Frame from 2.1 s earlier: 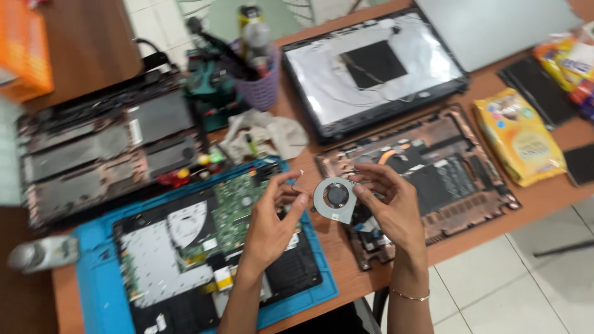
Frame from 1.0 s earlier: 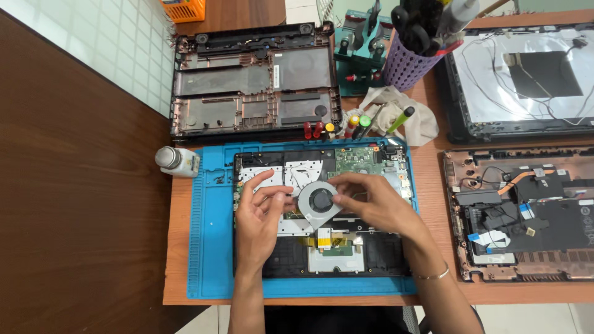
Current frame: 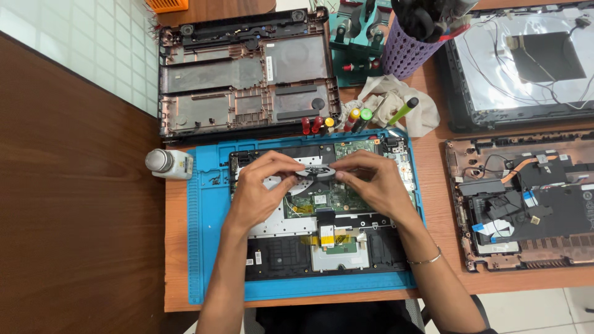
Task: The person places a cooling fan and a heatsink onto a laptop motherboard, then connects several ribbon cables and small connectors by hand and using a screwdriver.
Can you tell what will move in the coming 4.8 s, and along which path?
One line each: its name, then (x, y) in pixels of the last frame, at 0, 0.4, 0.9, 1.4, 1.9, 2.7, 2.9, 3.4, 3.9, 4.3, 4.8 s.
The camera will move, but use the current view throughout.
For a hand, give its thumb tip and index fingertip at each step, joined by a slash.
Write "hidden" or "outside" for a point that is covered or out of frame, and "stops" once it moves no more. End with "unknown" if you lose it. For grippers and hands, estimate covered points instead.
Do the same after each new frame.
silver laptop cooling fan: (316, 173) (315, 170) (310, 169) (307, 167) (307, 169) (290, 186) (289, 196) (300, 198) (314, 164) (308, 167) (307, 171)
left hand: (296, 181)/(302, 166) (292, 175)/(302, 161) (286, 172)/(296, 160) (286, 173)/(293, 157) (289, 176)/(295, 161) (283, 163)/(290, 162) (293, 169)/(297, 166) (303, 170)/(301, 156) (296, 175)/(292, 153) (297, 192)/(290, 152) (294, 191)/(291, 157)
right hand: (337, 177)/(332, 166) (338, 176)/(333, 164) (332, 179)/(331, 166) (330, 181)/(326, 167) (331, 176)/(327, 167) (341, 174)/(337, 172) (346, 164)/(340, 160) (318, 197)/(309, 180) (334, 172)/(334, 148) (333, 176)/(328, 154) (333, 179)/(327, 159)

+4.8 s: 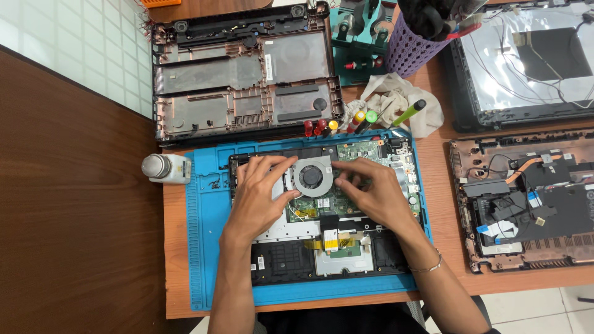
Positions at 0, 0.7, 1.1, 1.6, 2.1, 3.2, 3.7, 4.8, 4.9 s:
left hand: (299, 196)/(296, 162) (292, 197)/(291, 160) (291, 198)/(290, 161) (288, 195)/(289, 162) (291, 191)/(286, 163) (292, 190)/(286, 164) (293, 185)/(291, 164) (437, 200)/(438, 188) (456, 203)/(449, 198)
right hand: (339, 183)/(333, 163) (331, 187)/(328, 168) (329, 187)/(326, 168) (328, 187)/(326, 168) (327, 189)/(327, 170) (328, 190)/(327, 173) (339, 189)/(339, 174) (506, 223)/(515, 215) (532, 229)/(543, 222)

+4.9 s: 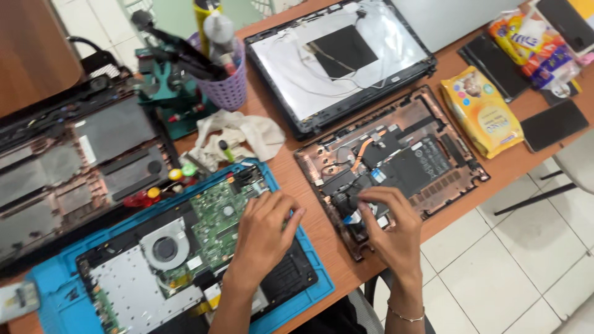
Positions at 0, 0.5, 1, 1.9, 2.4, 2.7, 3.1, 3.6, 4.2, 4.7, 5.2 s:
heatsink with copper heat pipe: (356, 163) (356, 163) (356, 163) (356, 163) (340, 163) (339, 164) (329, 172) (303, 200) (223, 244) (196, 250) (187, 222)
left hand: (302, 211)/(296, 209) (332, 203)/(328, 183) (334, 198)/(330, 180) (330, 196)/(323, 180) (310, 184)/(308, 173) (308, 185)/(306, 174) (294, 189)/(294, 176) (262, 213)/(262, 199) (157, 273)/(167, 261) (133, 287)/(149, 283) (141, 256)/(121, 236)
right hand: (362, 205)/(364, 196) (393, 166)/(395, 148) (398, 141)/(391, 117) (389, 141)/(388, 118) (380, 156)/(386, 120) (369, 173)/(393, 122) (379, 165)/(399, 120) (371, 168)/(376, 133) (275, 227)/(270, 216) (245, 231)/(237, 211) (237, 216)/(233, 206)

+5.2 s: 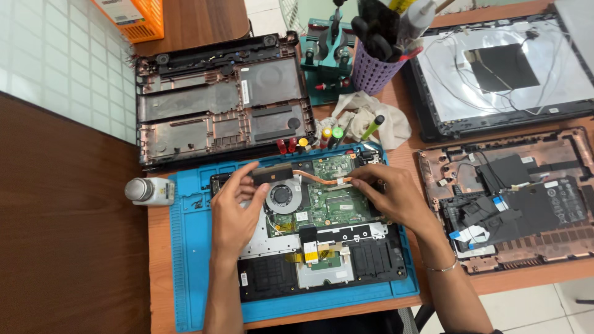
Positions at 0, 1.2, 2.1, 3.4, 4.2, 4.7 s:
left hand: (267, 186)/(256, 164) (266, 176)/(263, 157) (265, 175)/(268, 161) (276, 183)/(279, 168) (286, 186)/(288, 168) (290, 189)/(290, 174)

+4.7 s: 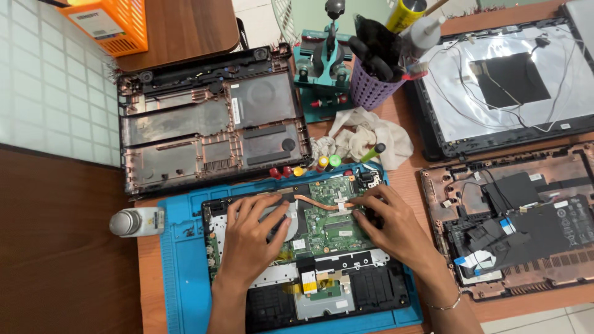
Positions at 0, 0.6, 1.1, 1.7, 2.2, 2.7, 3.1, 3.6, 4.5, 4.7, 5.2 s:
lime green screwdriver with black cap: (372, 153) (372, 153) (372, 153) (372, 153) (372, 153) (372, 153) hidden hidden (212, 258) (160, 288) (147, 264)
left hand: (288, 222)/(287, 206) (291, 224)/(284, 201) (291, 223)/(287, 202) (272, 214)/(271, 198) (260, 229)/(255, 226) (356, 193)/(363, 162) (377, 160)/(381, 150) (374, 152)/(381, 139) (202, 263)/(190, 255) (143, 287)/(134, 278) (127, 273)/(119, 268)
right hand: (355, 215)/(352, 202) (356, 216)/(353, 201) (355, 215)/(353, 203) (352, 215)/(350, 199) (348, 213)/(350, 196) (371, 190)/(379, 163) (391, 187)/(395, 162) (398, 183)/(404, 162) (318, 233)/(311, 207) (286, 245)/(281, 221) (244, 250)/(238, 225)

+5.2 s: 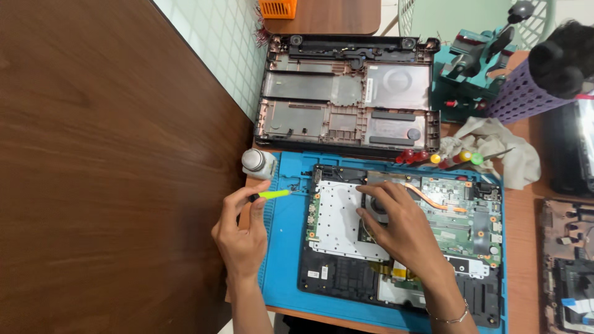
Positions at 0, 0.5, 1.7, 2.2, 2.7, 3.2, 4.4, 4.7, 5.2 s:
lime green screwdriver with black cap: (273, 195) (283, 185) (306, 204) (323, 208) (344, 207) (374, 207) (437, 205) (450, 208) (458, 202)
left hand: (263, 195)/(255, 189) (278, 182)/(272, 175) (292, 197)/(285, 193) (310, 200)/(301, 196) (332, 199)/(324, 194) (364, 196)/(353, 191) (435, 196)/(420, 184) (453, 203)/(440, 190) (461, 199)/(455, 187)
right hand: (360, 214)/(361, 189) (350, 201)/(351, 180) (348, 220)/(348, 212) (362, 224)/(362, 219) (379, 224)/(377, 216) (406, 229)/(406, 223) (449, 231)/(451, 223) (452, 226)/(452, 217) (464, 221)/(466, 211)

